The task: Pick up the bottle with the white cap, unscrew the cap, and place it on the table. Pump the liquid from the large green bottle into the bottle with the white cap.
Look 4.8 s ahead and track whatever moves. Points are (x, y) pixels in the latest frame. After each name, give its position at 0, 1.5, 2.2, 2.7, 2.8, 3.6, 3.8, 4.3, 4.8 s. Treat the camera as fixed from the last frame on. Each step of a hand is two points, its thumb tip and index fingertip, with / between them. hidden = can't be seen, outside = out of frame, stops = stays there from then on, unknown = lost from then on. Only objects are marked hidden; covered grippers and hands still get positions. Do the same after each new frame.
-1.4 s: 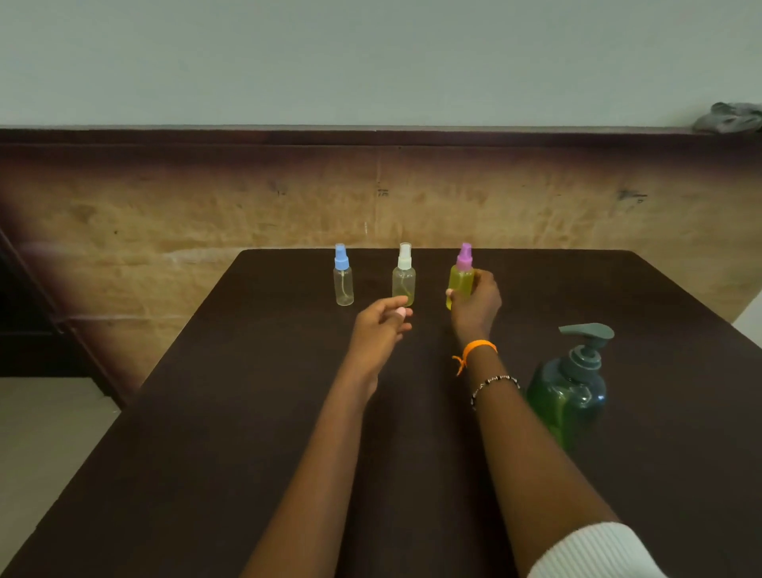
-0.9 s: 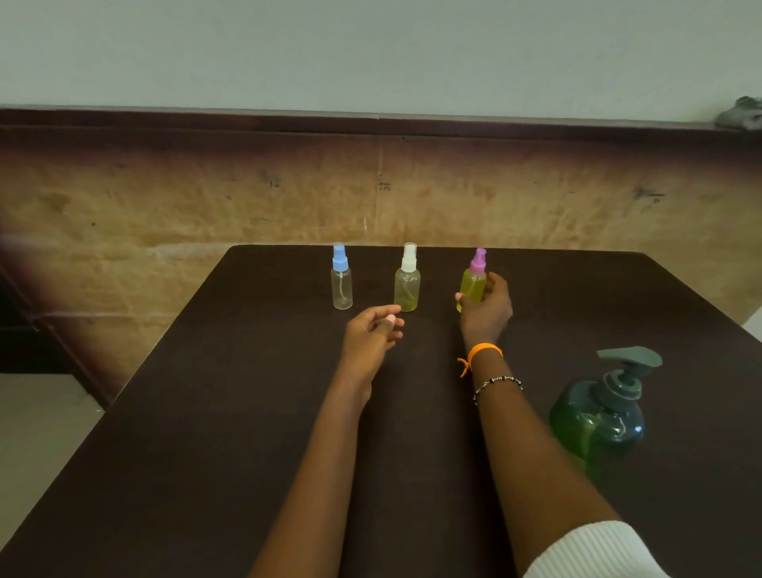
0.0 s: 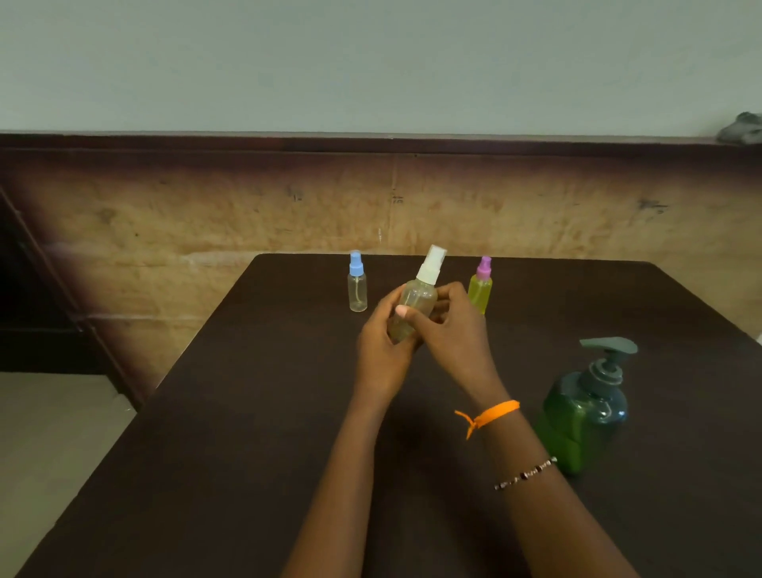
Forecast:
small clear bottle with purple label: (412, 307) (525, 378) (541, 379) (539, 371) (525, 376) (530, 379) (532, 385) (536, 392) (542, 395)
white spray cap with tube: (432, 265) (619, 327) (646, 334) (660, 322) (699, 302) (636, 443) (628, 451) (626, 469) (626, 469)
left hand: (423, 327)/(414, 281) (530, 384)/(540, 364) (516, 355)/(549, 379) (513, 353)/(545, 377) (499, 353)/(534, 378) (524, 403)/(529, 370) (527, 408)/(532, 376) (532, 414)/(538, 386) (541, 412)/(536, 385)
right hand: (397, 308)/(423, 300) (578, 333)/(571, 331) (593, 351)/(584, 320) (599, 339)/(589, 313) (620, 323)/(616, 286) (609, 424)/(620, 421) (599, 431)/(615, 429) (643, 423)/(627, 422) (655, 366)/(610, 330)

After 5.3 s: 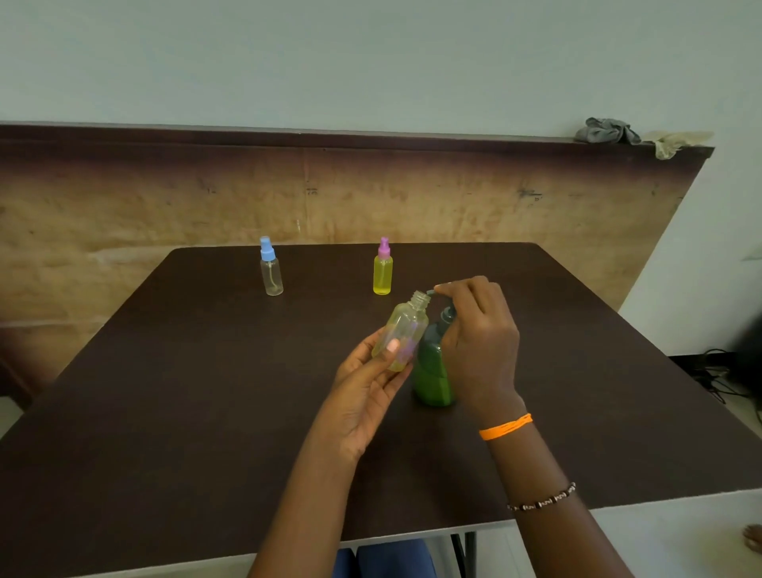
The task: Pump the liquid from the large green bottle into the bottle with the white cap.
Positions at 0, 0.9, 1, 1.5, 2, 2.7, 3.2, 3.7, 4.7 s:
small clear bottle with purple label: (404, 330) (405, 329) (405, 324) (401, 324) (402, 325) (397, 320) (398, 319) (399, 320) (400, 313)
left hand: (398, 342)/(401, 325) (400, 339)/(401, 318) (398, 336)/(401, 315) (395, 335)/(398, 314) (398, 335)/(404, 317) (388, 329)/(390, 313) (389, 328)/(390, 316) (388, 327)/(393, 316) (389, 321)/(392, 308)
right hand: (468, 304)/(442, 289) (467, 290)/(447, 297) (469, 289)/(449, 290) (456, 292)/(443, 295) (440, 294)/(441, 296) (452, 310)/(440, 307) (466, 298)/(445, 302) (442, 308)/(442, 307) (462, 299)/(445, 297)

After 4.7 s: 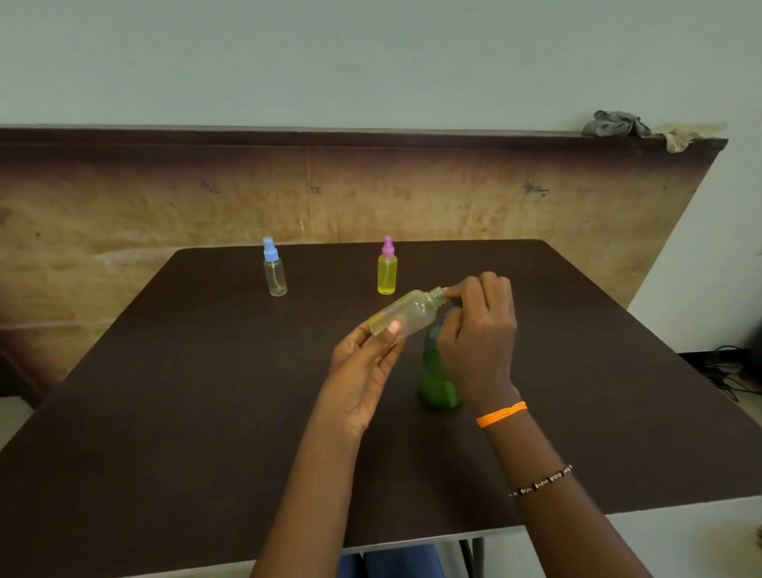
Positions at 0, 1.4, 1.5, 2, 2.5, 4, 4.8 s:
right hand: (470, 300)/(452, 298) (470, 306)/(449, 302) (465, 301)/(448, 295) (471, 303)/(450, 292) (470, 304)/(450, 295) (456, 301)/(453, 299) (452, 316)/(449, 307)

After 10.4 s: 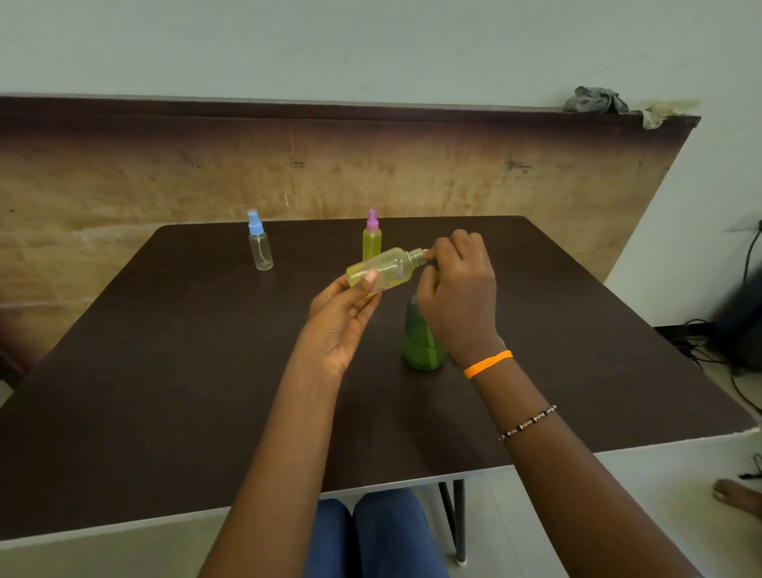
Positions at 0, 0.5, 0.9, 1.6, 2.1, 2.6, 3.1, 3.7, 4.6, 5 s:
right hand: (442, 262)/(433, 266) (444, 269)/(432, 266) (451, 274)/(429, 265) (439, 270)/(429, 261) (446, 260)/(433, 260) stops

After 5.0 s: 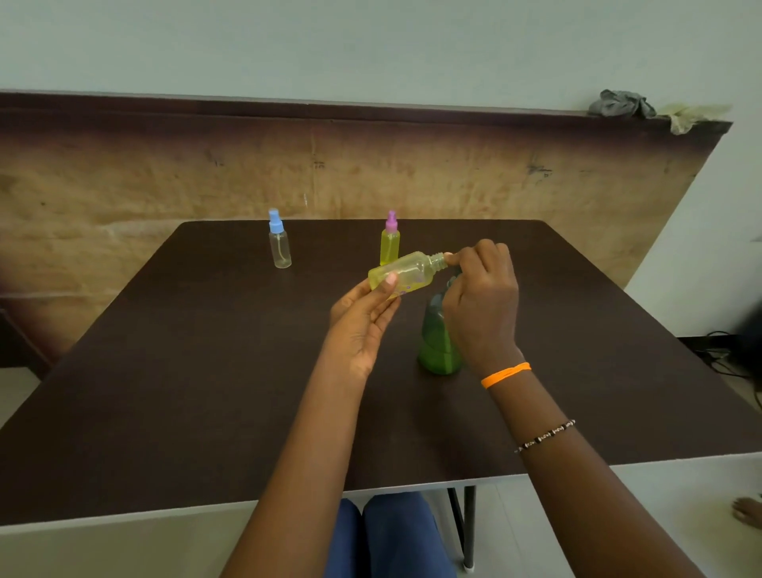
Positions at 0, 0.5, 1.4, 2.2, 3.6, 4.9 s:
right hand: (473, 267)/(452, 264) (474, 269)/(453, 263) (450, 284)/(453, 277) (463, 267)/(457, 266) (473, 258)/(457, 260) (476, 272)/(463, 274)

